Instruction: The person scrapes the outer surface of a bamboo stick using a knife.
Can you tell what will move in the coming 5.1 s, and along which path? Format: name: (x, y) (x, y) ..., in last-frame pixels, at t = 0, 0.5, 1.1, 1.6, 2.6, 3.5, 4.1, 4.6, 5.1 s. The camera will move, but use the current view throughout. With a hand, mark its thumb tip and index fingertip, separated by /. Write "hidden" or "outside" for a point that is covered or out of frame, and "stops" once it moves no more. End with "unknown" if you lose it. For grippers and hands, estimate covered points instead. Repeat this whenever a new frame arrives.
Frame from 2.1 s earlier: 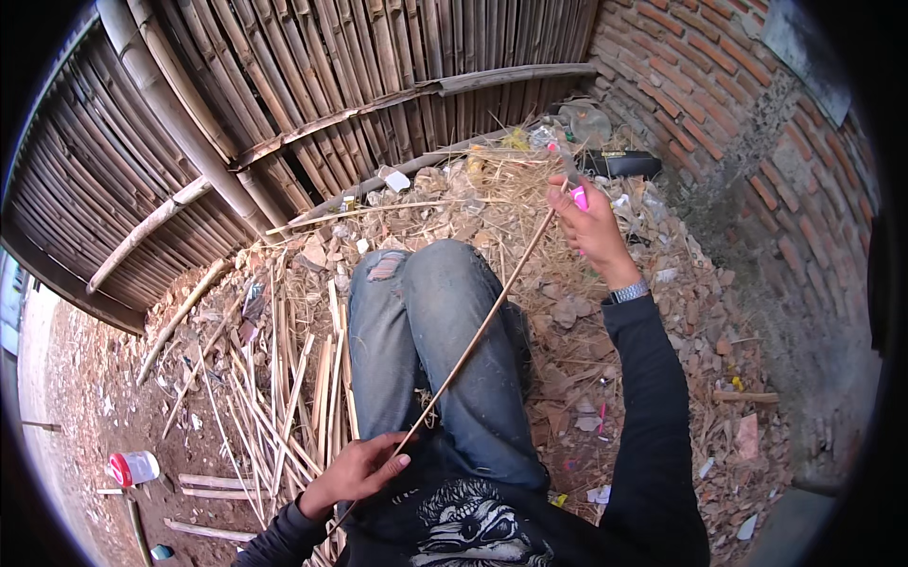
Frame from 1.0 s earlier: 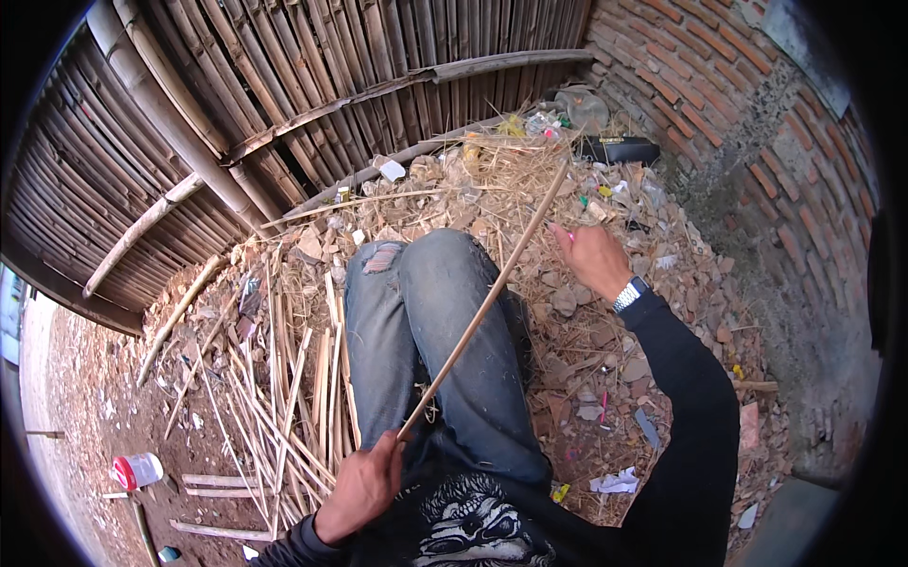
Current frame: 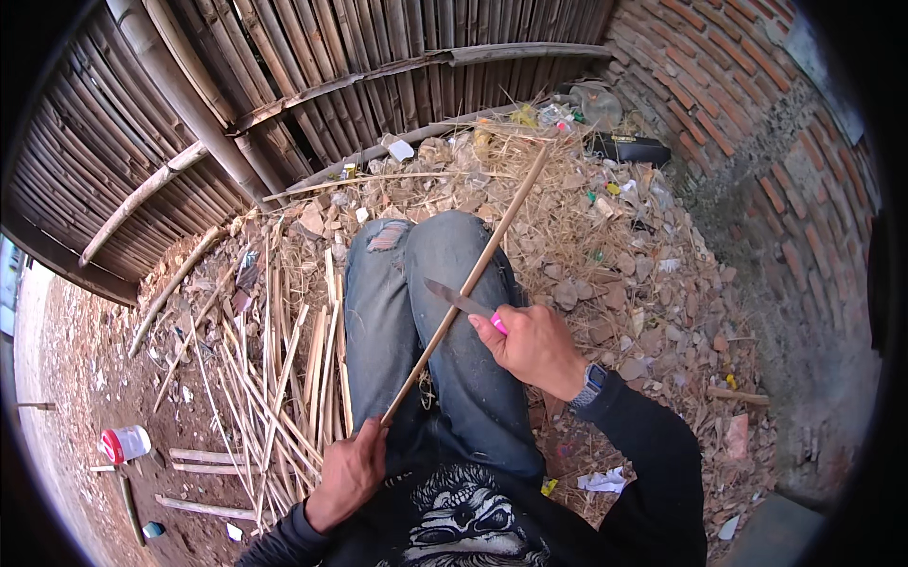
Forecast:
long bamboo strip: (464, 293) (444, 322) (454, 307) (448, 312) (447, 312) (449, 313) (454, 306) (471, 297) (477, 284)
knife with pink handle: (475, 308) (555, 208) (543, 230) (598, 179) (658, 163) (546, 202) (584, 169) (567, 196) (465, 318)
left hand: (382, 438)/(383, 423) (350, 461)/(350, 447) (361, 447)/(360, 431) (351, 449)/(349, 430) (351, 441)/(350, 423) (351, 436)/(350, 416) (348, 436)/(349, 418) (390, 410)/(392, 386) (404, 398)/(403, 369)
right hand: (474, 322)/(506, 334) (562, 218)/(577, 259) (539, 239)/(566, 270) (596, 180)/(607, 218) (646, 153)/(652, 160) (544, 211)/(566, 239) (578, 172)/(602, 214) (576, 199)/(574, 230) (488, 309)/(503, 328)

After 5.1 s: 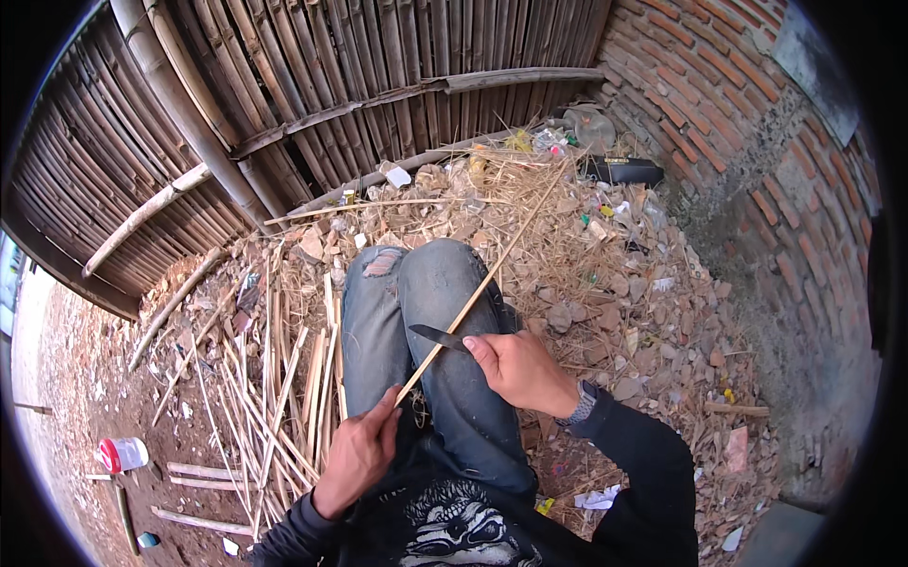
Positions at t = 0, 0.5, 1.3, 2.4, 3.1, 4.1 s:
long bamboo strip: (465, 309) (460, 325) hidden (480, 279) (452, 302) (469, 292)
knife with pink handle: (454, 342) (517, 260) (567, 207) (475, 312) (500, 226) (479, 272)
right hand: (475, 333)/(491, 351) (531, 260)/(536, 287) (576, 209)/(573, 245) (490, 310)/(501, 329) (511, 229)/(515, 265) (492, 269)/(508, 301)

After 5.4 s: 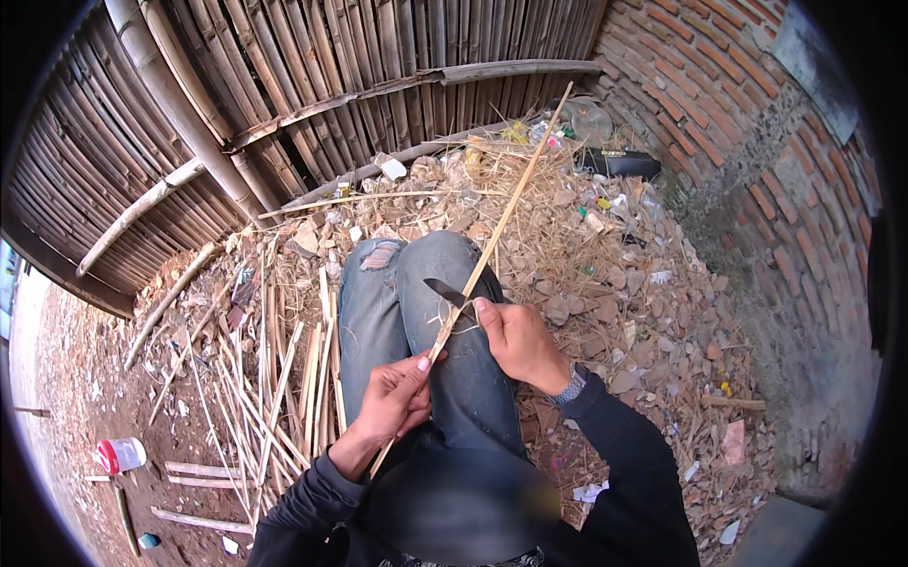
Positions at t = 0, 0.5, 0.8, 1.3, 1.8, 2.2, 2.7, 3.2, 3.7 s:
long bamboo strip: (477, 274) (459, 301) (455, 312) (474, 285) (503, 259) (493, 257) (491, 263) (506, 280) (475, 261)
knife with pink handle: (460, 299) (494, 243) (519, 182) (450, 324) (476, 312) (456, 347) (522, 304) (531, 298) hidden
left hand: (423, 359)/(448, 358) (382, 404)/(418, 406) (373, 424)/(406, 423) (421, 365)/(451, 364) (441, 381)/(432, 354) (440, 368)/(442, 349) (453, 341)/(474, 324) (457, 334)/(488, 315) (441, 343)/(453, 323)
right hand: (484, 299)/(494, 326) (506, 240)/(522, 281) (530, 182)/(538, 217) (471, 331)/(484, 355) (463, 340)/(475, 339) (465, 341)/(461, 336) (471, 307)/(476, 332) (510, 291)/(508, 311) (488, 354)/(494, 361)

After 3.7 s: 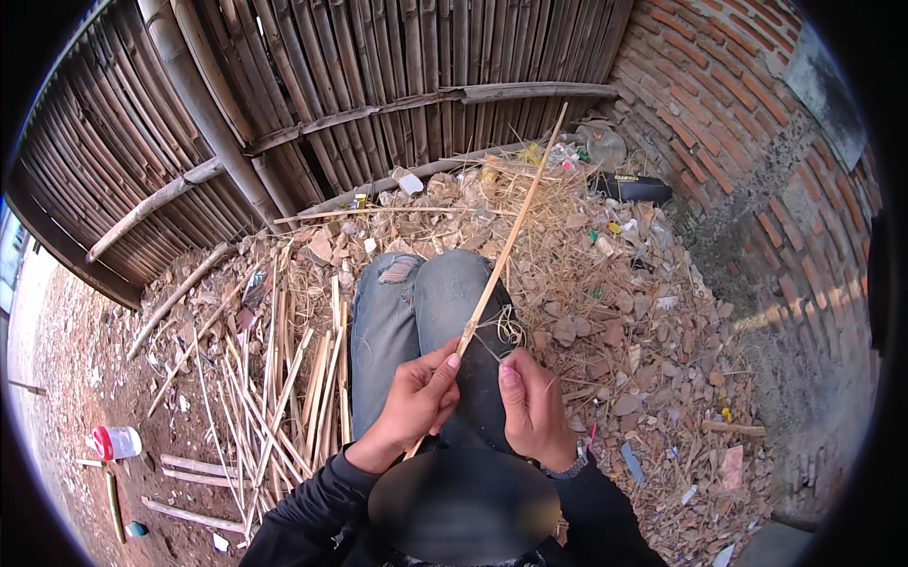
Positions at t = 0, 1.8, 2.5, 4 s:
knife with pink handle: hidden (518, 300) (503, 331) (474, 327)
left hand: (455, 357)/(467, 339) (456, 363)/(475, 348) (461, 371)/(477, 348) (471, 375)/(465, 340)
right hand: (502, 370)/(506, 377) (528, 310)/(519, 348) (479, 325)/(485, 331) (481, 343)/(503, 364)

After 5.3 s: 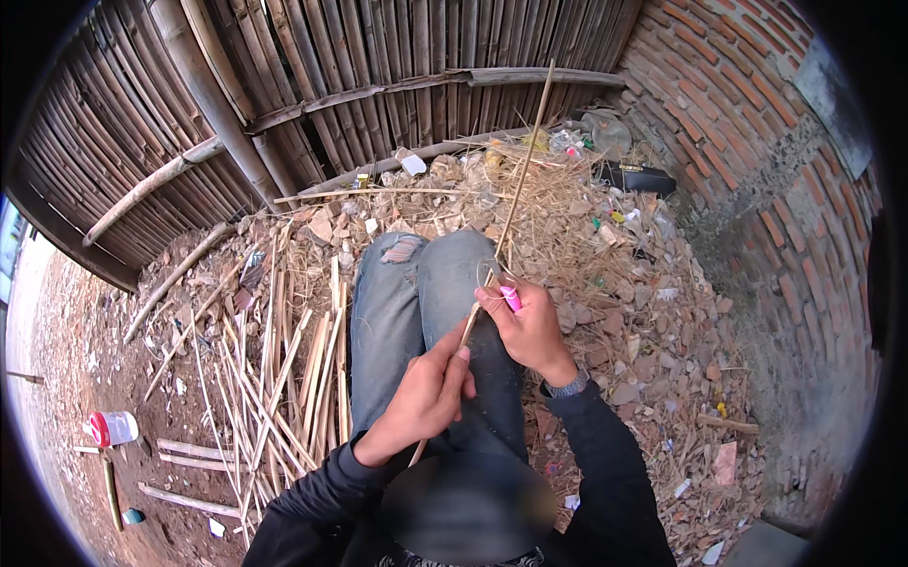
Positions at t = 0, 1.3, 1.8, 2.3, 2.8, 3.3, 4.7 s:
long bamboo strip: (495, 259) (454, 259) (462, 266) (465, 301) (482, 283) (495, 263) (317, 167)
knife with pink handle: (508, 292) (776, 453) (798, 452) (558, 224) (516, 240) (475, 294) (532, 283)
left hand: (465, 353)/(468, 319) (399, 352)/(427, 352) (405, 359)/(438, 365) (367, 400)/(386, 414) (409, 360)/(419, 389) (443, 317)/(455, 352) (327, 251)/(356, 255)
right hand: (480, 291)/(487, 303) (815, 458)/(774, 473) (802, 484)/(759, 497) (570, 232)/(563, 251) (527, 250)/(525, 273) (493, 299)/(504, 327) (493, 314)/(493, 302)

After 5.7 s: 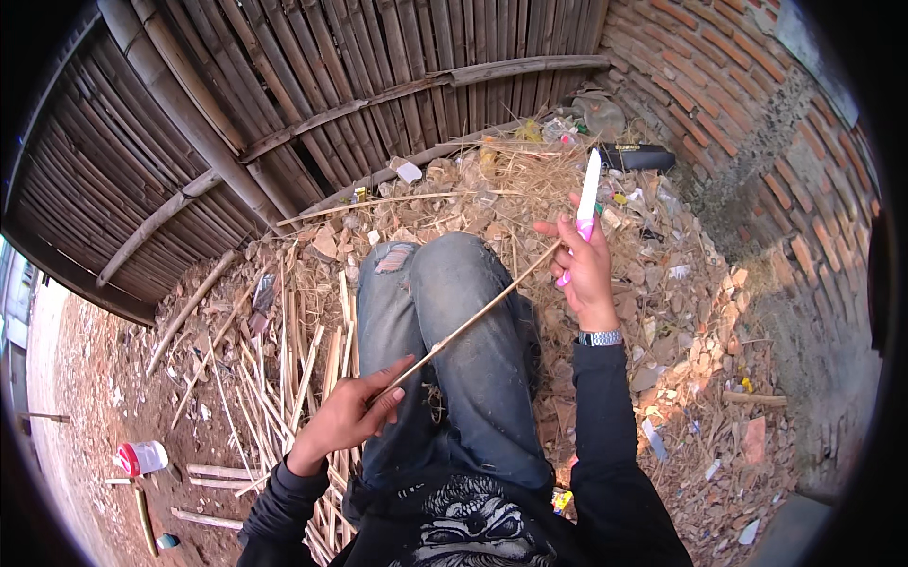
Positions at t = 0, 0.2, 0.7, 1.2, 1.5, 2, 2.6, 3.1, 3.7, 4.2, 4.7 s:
long bamboo strip: (433, 352) (441, 356) (460, 338) (467, 321) (464, 331) (464, 322) (450, 333) (465, 312) (473, 311) (477, 307) (446, 332)
knife with pink handle: (586, 215) (594, 207) (537, 253) (479, 298) (586, 209) (484, 310) (535, 200) (472, 288) (510, 293) (474, 297) (542, 228)
left hand: (399, 391)/(400, 352) (418, 390)/(418, 352) (434, 390)/(422, 353) (435, 396)/(429, 368) (429, 404)/(425, 377) (423, 402)/(420, 385) (410, 403)/(407, 391) (423, 382)/(416, 383) (435, 372)/(429, 380) (430, 374)/(427, 370) (428, 369)/(417, 355)
right hand: (565, 216)/(567, 198) (590, 229)/(603, 213) (529, 279)/(523, 300) (483, 311)/(514, 320) (571, 200)/(587, 215) (484, 321)/(514, 319) (551, 203)/(555, 223) (487, 293)/(500, 315) (511, 278)/(518, 321) (471, 313)/(480, 312) (511, 248)/(539, 240)

